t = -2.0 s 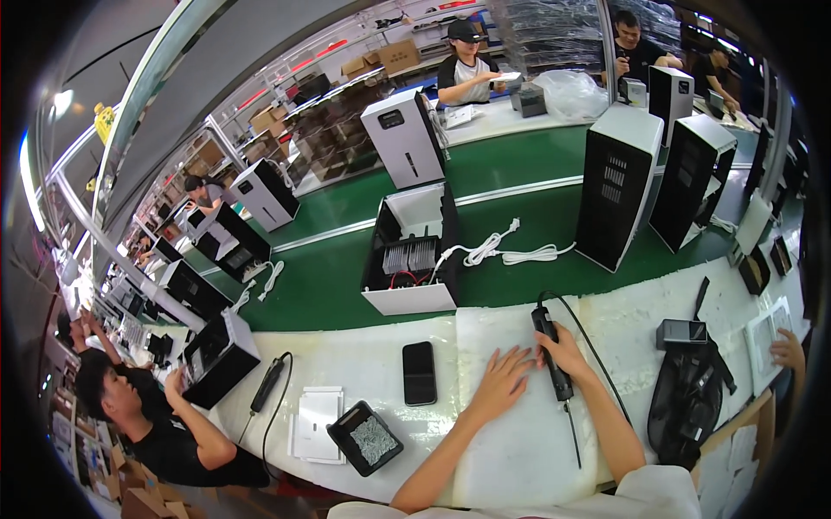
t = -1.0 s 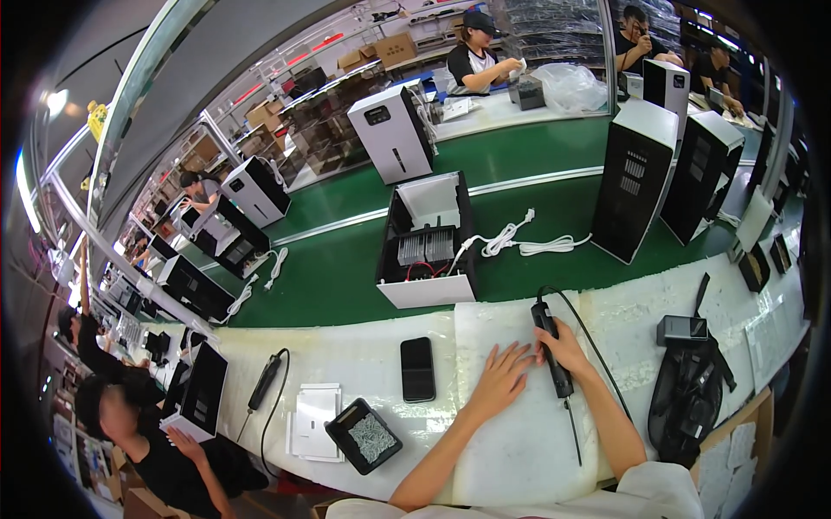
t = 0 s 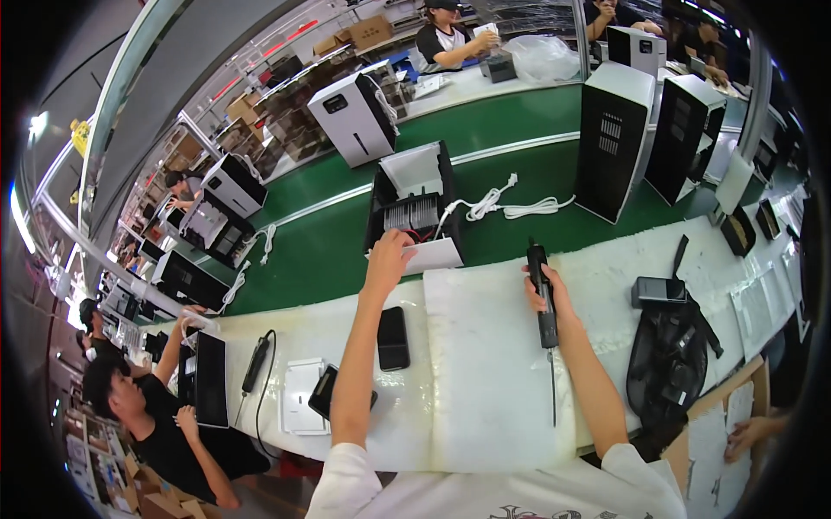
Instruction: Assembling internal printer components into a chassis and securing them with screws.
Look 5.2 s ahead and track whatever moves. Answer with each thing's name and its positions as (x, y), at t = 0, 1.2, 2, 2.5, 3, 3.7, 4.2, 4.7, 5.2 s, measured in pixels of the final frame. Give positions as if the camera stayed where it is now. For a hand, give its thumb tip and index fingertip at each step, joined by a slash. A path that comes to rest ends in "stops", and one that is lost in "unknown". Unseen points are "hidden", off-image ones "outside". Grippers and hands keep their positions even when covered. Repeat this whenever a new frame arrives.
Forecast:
open black and white printer chassis: (413, 210) (472, 319) (482, 349) (491, 343) (491, 343) (491, 343) (491, 343) (486, 358) (493, 353)
black electric screwdriver: (541, 296) (582, 269) (575, 299) stops
left hand: (411, 251)/(409, 244) (510, 409)/(514, 399) (555, 411)/(546, 396) (540, 435)/(531, 427) (536, 436)/(533, 430) (527, 441)/(532, 435) (432, 387)/(429, 361) (446, 401)/(419, 356) (293, 407)/(278, 396)
right hand: (545, 264)/(525, 270) (592, 245)/(569, 245) (574, 338)/(573, 341) (563, 423)/(582, 403) (562, 422)/(586, 403) (563, 424)/(581, 411) (593, 392)/(588, 363) (577, 380)/(571, 352) (567, 371)/(572, 330)

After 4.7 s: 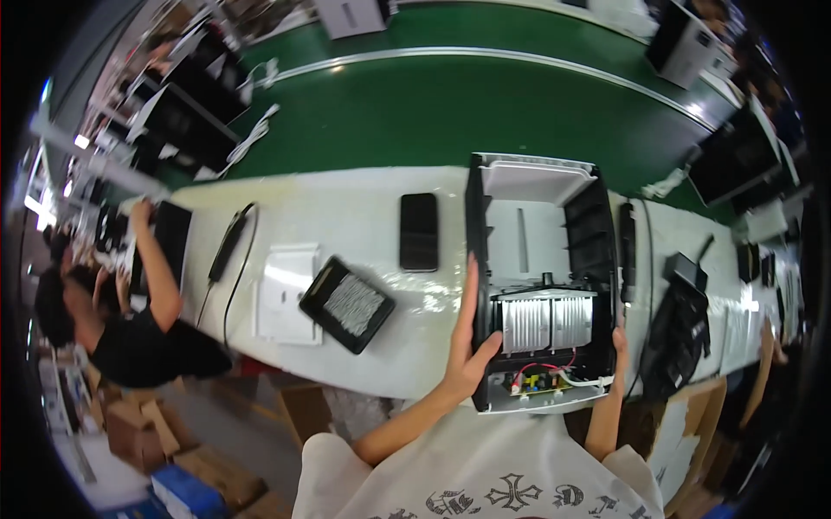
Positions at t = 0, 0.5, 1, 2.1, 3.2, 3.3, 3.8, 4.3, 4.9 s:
black electric screwdriver: (628, 249) (628, 249) (628, 249) hidden (615, 247) (629, 245) (745, 392) (705, 472) (701, 488)
white plastic divider panel: (290, 295) (292, 296) (278, 293) (548, 240) (534, 265) stops
small silver screw: hidden hidden hidden hidden hidden hidden (433, 343) (515, 384) (588, 389)
left hand: (503, 332)/(474, 266) (271, 306)/(253, 292) (274, 307)/(243, 289) (492, 285)/(470, 219) (350, 313)/(346, 305) (349, 312)/(347, 306) (431, 332)/(428, 335) (507, 377)/(501, 372) (382, 317)/(378, 306)
right hand: (616, 332)/(603, 297) (616, 322)/(616, 276) (607, 327)/(615, 284) (611, 256)/(608, 242) (611, 239)/(633, 209) (624, 236)/(645, 203) unknown

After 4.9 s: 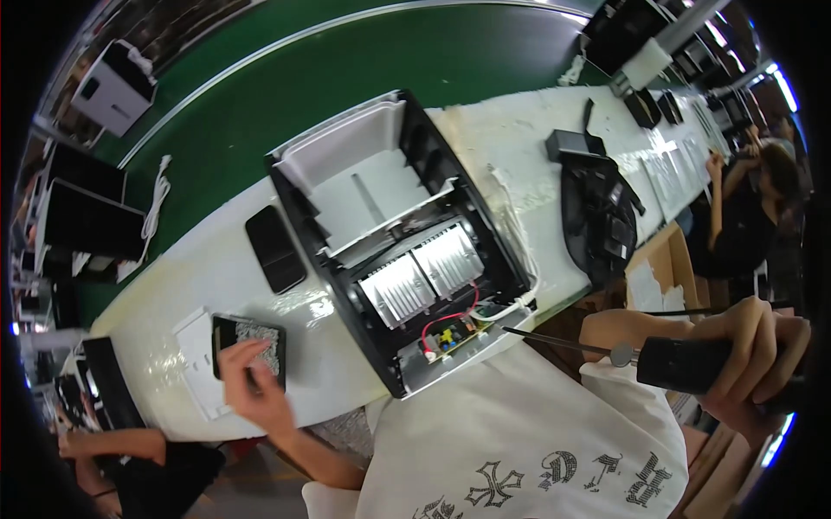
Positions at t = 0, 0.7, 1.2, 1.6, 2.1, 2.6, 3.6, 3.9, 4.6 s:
black electric screwdriver: (714, 367) (645, 370) (637, 365) (632, 365) (685, 380) (693, 400) (561, 435) (527, 458) (486, 449)
small silver screw: hidden hidden hidden hidden (396, 376) (391, 386) (375, 369) hidden hidden
left hand: (263, 352)/(259, 343) (258, 357)/(258, 355) (253, 357)/(252, 351) (326, 355)/(325, 356) (393, 369)/(384, 364) (369, 390)/(387, 376) (380, 332)/(399, 317) (372, 341)/(388, 322) (264, 342)/(262, 342)
right hand: (754, 443)/(779, 395) (607, 420)/(673, 352) (589, 405)/(650, 346) (582, 409)/(622, 352) (697, 459)/(729, 403) (724, 455)/(743, 424) (529, 509)/(567, 453) (472, 518)/(486, 481) (468, 516)/(446, 472)

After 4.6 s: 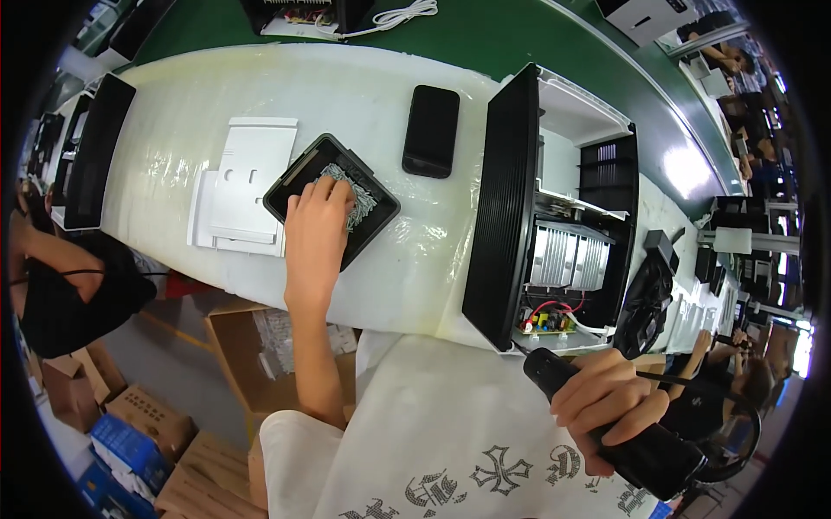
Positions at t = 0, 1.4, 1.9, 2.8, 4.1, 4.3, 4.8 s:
black electric screwdriver: (613, 422) (752, 355) (772, 263) (738, 237) (741, 359) (713, 397) (696, 429)
small silver screw: hidden (690, 266) (712, 213) hidden hidden hidden hidden
small silver screw: hidden hidden hidden hidden hidden (546, 294) (597, 331)
left hand: (345, 204)/(345, 204) (566, 284)/(585, 255) (545, 281)/(566, 264) (543, 280)/(558, 269) (411, 235)/(404, 228) (546, 282)/(533, 274) (582, 318)/(573, 312)
right hand: (573, 484)/(612, 428) (768, 411)/(781, 373) (784, 295)/(784, 258) (734, 235)/(728, 219) (756, 397)/(765, 375) (726, 433)/(740, 413) (700, 476)/(733, 445)

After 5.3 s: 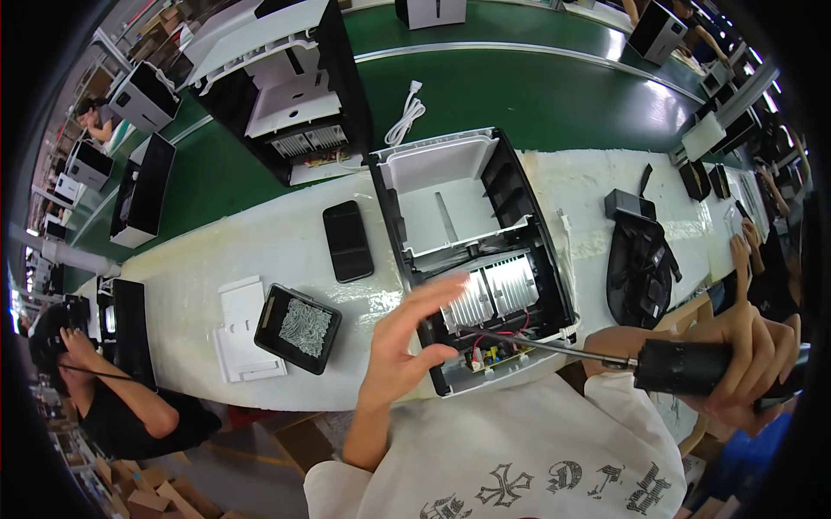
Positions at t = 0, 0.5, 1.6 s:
open black and white printer chassis: (470, 259) (460, 265) (452, 334)
black electric screwdriver: (717, 368) (722, 358) (519, 200)
white plastic divider panel: (467, 237) (457, 238) (469, 323)
small silver screw: (462, 328) (486, 304) (360, 289)
left hand: (453, 348)/(452, 302) (403, 320)/(380, 253) (370, 317)/(422, 258)
right hand: (753, 425)/(787, 357) (769, 422)/(784, 362) (629, 212)/(544, 132)

